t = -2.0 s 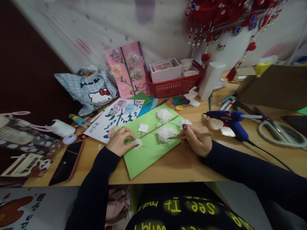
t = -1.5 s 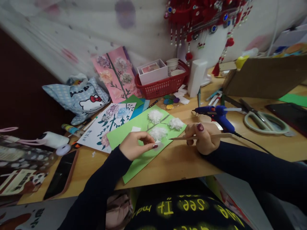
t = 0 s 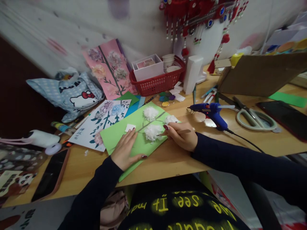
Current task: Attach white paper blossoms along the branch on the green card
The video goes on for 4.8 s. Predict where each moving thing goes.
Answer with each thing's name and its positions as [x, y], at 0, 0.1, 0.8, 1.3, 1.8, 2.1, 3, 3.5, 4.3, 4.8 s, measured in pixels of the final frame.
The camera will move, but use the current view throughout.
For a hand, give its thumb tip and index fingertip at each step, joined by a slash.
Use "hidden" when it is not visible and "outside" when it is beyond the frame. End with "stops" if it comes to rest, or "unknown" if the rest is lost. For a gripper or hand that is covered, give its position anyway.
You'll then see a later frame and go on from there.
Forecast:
wooden craft stick: [177, 132] [174, 134] [182, 127] [182, 140] [170, 137] [168, 137] [174, 120] [172, 129] stops
layered white tissue square: hidden hidden hidden [132, 128] [129, 128] [122, 124] [152, 127] [155, 134] [152, 130] [153, 131]
left hand: [144, 153]/[138, 132] [144, 154]/[139, 133] [142, 153]/[139, 135] [132, 130]/[130, 129] [130, 127]/[123, 128] [125, 125]/[117, 123] [152, 130]/[147, 117] [159, 136]/[155, 130] [151, 130]/[147, 126] [151, 133]/[148, 127]
right hand: [165, 127]/[168, 137] [163, 130]/[169, 139] [176, 117]/[170, 131] [169, 136]/[164, 138] [165, 143]/[170, 144] [164, 139]/[167, 143] [158, 126]/[172, 125] [157, 135]/[168, 133] [157, 134]/[171, 132] [156, 134]/[171, 132]

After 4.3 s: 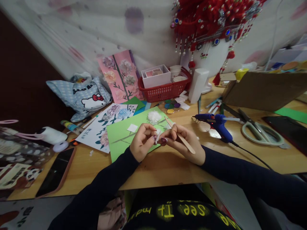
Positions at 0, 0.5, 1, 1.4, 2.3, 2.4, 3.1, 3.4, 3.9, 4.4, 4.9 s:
wooden craft stick: [181, 136] [180, 136] [180, 135] [180, 135] [196, 138] [196, 142] [178, 143] [176, 141] [173, 141] [171, 129] [187, 126]
layered white tissue square: [158, 136] [159, 137] [159, 137] [158, 137] [169, 160] stops
left hand: [158, 136]/[154, 132] [157, 138]/[154, 133] [158, 139]/[156, 134] [155, 137]/[154, 130] [158, 140]/[154, 131] [158, 141]/[155, 132] [150, 138]/[150, 125] [151, 153]/[147, 126] [150, 153]/[147, 125] [150, 153]/[147, 124] [151, 144]/[150, 136]
right hand: [164, 140]/[177, 139] [163, 140]/[177, 139] [163, 141]/[177, 139] [164, 140]/[177, 139] [198, 132]/[178, 138] [201, 131]/[179, 140] [172, 136]/[168, 142] [166, 135]/[168, 144] [163, 136]/[168, 144] [163, 122]/[164, 134] [184, 111]/[178, 128]

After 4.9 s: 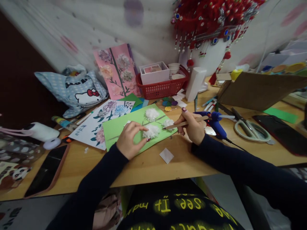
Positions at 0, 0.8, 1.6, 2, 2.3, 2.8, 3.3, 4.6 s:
wooden craft stick: [185, 123] [188, 125] [185, 148] [186, 147] [185, 147] [184, 146] [183, 147] [194, 147]
layered white tissue square: [166, 155] [169, 156] [168, 142] [169, 143] [170, 144] [168, 142] [167, 143] [177, 145]
left hand: [149, 140]/[149, 132] [166, 154]/[165, 156] [165, 140]/[167, 142] [164, 143]/[168, 143] [168, 144]/[169, 142] [163, 143]/[168, 142] [163, 142]/[165, 142] [150, 138]/[152, 140]
right hand: [183, 107]/[177, 124] [183, 119]/[176, 128] [172, 148]/[167, 147] [175, 145]/[168, 146] [174, 145]/[168, 146] [174, 146]/[167, 145] [174, 147]/[169, 146] [196, 135]/[181, 135]

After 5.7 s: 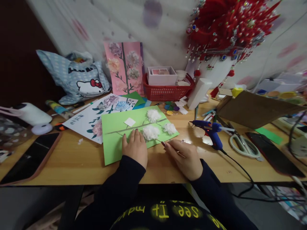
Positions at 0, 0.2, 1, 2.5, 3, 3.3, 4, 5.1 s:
wooden craft stick: [169, 148] [167, 147] [195, 133] [207, 140] [209, 143] [196, 147] [196, 146] [193, 151]
layered white tissue square: hidden hidden [178, 149] [194, 144] [185, 142] [182, 144] [191, 145] [188, 152]
left hand: [140, 141]/[141, 133] [139, 141]/[141, 133] [170, 148]/[171, 143] [185, 142]/[176, 137] [183, 148]/[171, 148] [184, 153]/[170, 153] [177, 153]/[181, 148] [182, 161]/[175, 160]
right hand: [166, 145]/[167, 153] [162, 144]/[166, 154] [193, 133]/[187, 127] [193, 145]/[205, 150] [192, 150]/[192, 151] [183, 157]/[179, 156] [184, 151]/[179, 152] [184, 158]/[178, 158]

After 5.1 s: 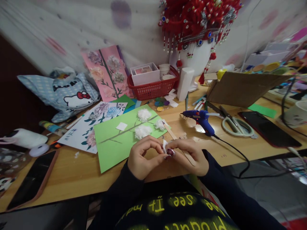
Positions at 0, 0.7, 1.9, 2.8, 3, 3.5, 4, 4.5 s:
left hand: [169, 155]/[162, 156] [165, 150]/[163, 150] [162, 149]/[165, 148] [161, 150]/[165, 146] [160, 150]/[165, 146] [159, 148]/[164, 147] [160, 148]/[165, 146] [161, 149]/[167, 147]

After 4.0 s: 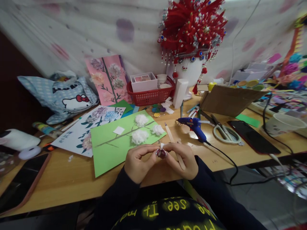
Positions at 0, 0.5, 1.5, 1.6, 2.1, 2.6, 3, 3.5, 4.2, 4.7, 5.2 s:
wooden craft stick: [175, 146] [176, 146] [174, 145] [174, 145] [175, 144] [172, 145] [172, 146] [173, 144] [179, 147] [152, 153] [148, 151]
layered white tissue square: [162, 148] [163, 148] [161, 148] [161, 147] [158, 148] [157, 153] [156, 153] [158, 149] [164, 151] stops
left hand: [156, 152]/[160, 150] [157, 153]/[162, 151] [156, 151]/[161, 150] [156, 151]/[162, 151] [150, 147]/[153, 144] [150, 147]/[153, 141] [146, 147]/[149, 139] [138, 142]/[139, 134] [135, 141]/[135, 136] [134, 141]/[136, 135] [131, 149]/[131, 139]
right hand: [164, 153]/[162, 154] [167, 152]/[164, 154] [164, 155]/[162, 154] [164, 154]/[162, 154] [166, 152]/[163, 153] [162, 152]/[161, 154] [162, 150]/[163, 155] [164, 148]/[164, 154] [180, 144]/[167, 143] [149, 150]/[148, 154] [145, 149]/[146, 155]

